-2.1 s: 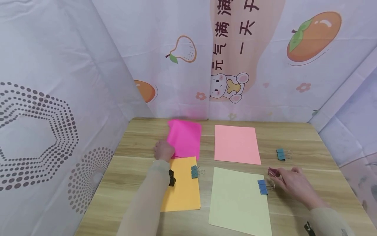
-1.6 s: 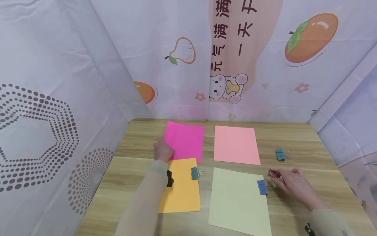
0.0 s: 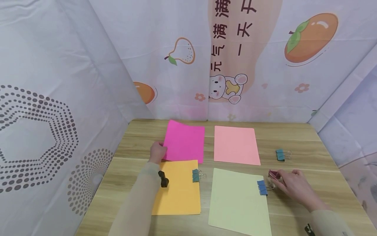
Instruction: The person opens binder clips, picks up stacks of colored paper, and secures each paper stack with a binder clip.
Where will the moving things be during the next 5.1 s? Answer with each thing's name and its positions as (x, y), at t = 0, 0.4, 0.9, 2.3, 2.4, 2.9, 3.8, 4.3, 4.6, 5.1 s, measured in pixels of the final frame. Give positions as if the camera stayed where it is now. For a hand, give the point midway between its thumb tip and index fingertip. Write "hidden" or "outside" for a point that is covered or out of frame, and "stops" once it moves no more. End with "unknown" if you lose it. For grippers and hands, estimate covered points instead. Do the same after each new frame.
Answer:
magenta paper stack: (184, 142) (183, 137) (179, 132) (188, 132) (189, 132) (195, 137) (205, 145) (210, 151) (214, 154) (217, 158)
pink binder clip: (273, 174) (273, 174) (272, 173) (268, 170) (267, 170) (264, 168) (257, 166) (253, 165) (250, 165) (249, 165)
left hand: (163, 149) (162, 143) (158, 138) (166, 141) (167, 142) (174, 148) (182, 156) (186, 159) (188, 161) (190, 163)
right hand: (275, 182) (275, 181) (274, 180) (270, 177) (269, 177) (266, 176) (260, 176) (256, 175) (254, 175) (253, 174)

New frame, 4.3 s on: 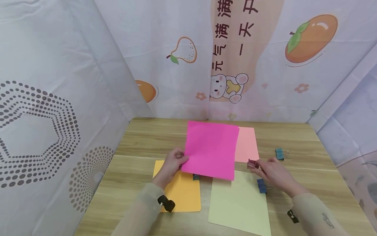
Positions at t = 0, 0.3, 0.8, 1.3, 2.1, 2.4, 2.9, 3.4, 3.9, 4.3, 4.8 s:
magenta paper stack: (211, 149) (214, 152) (217, 157) (219, 160) (219, 161) (219, 162) (220, 162) stops
left hand: (186, 158) (189, 159) (191, 161) (193, 162) (193, 164) (193, 164) (193, 165) (195, 166) stops
right hand: (256, 174) (254, 174) (253, 172) (253, 172) (254, 171) (254, 170) (253, 170) (250, 170) stops

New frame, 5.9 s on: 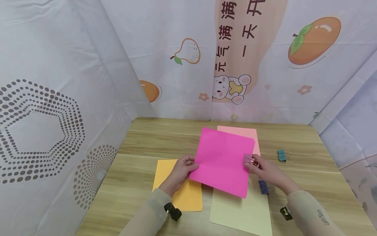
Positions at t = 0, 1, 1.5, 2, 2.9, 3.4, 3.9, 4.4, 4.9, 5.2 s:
magenta paper stack: (223, 161) (212, 149) (201, 144) (193, 141) (188, 143) stops
pink binder clip: (249, 161) (236, 146) (222, 139) (214, 136) (206, 138) stops
left hand: (197, 165) (187, 157) (178, 153) (171, 150) (168, 149) (164, 147) (166, 151) (179, 161) (181, 167) (181, 167)
right hand: (247, 165) (256, 163) (262, 164) (266, 165) (268, 167) (269, 168) (275, 165) (280, 164) (285, 162) (287, 161)

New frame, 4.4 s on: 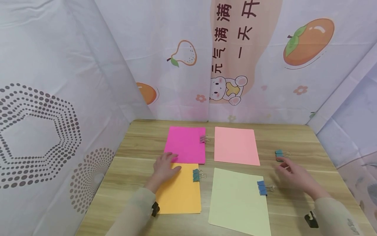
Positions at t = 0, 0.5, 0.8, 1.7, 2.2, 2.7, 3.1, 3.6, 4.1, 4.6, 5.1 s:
teal binder clip: (279, 154) (279, 154) (279, 154) (279, 154) (278, 156) (277, 157) (276, 159) (276, 161) stops
right hand: (277, 164) (282, 162) (284, 160) (287, 155) (285, 158) (283, 159) (282, 160) (284, 163) (284, 163) (288, 166) (287, 169)

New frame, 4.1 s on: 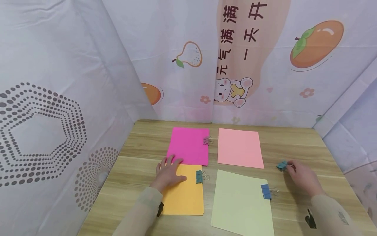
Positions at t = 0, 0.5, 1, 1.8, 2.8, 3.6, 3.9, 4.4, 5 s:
right hand: (289, 167) (293, 170) (292, 172) (291, 170) (288, 172) (285, 176) stops

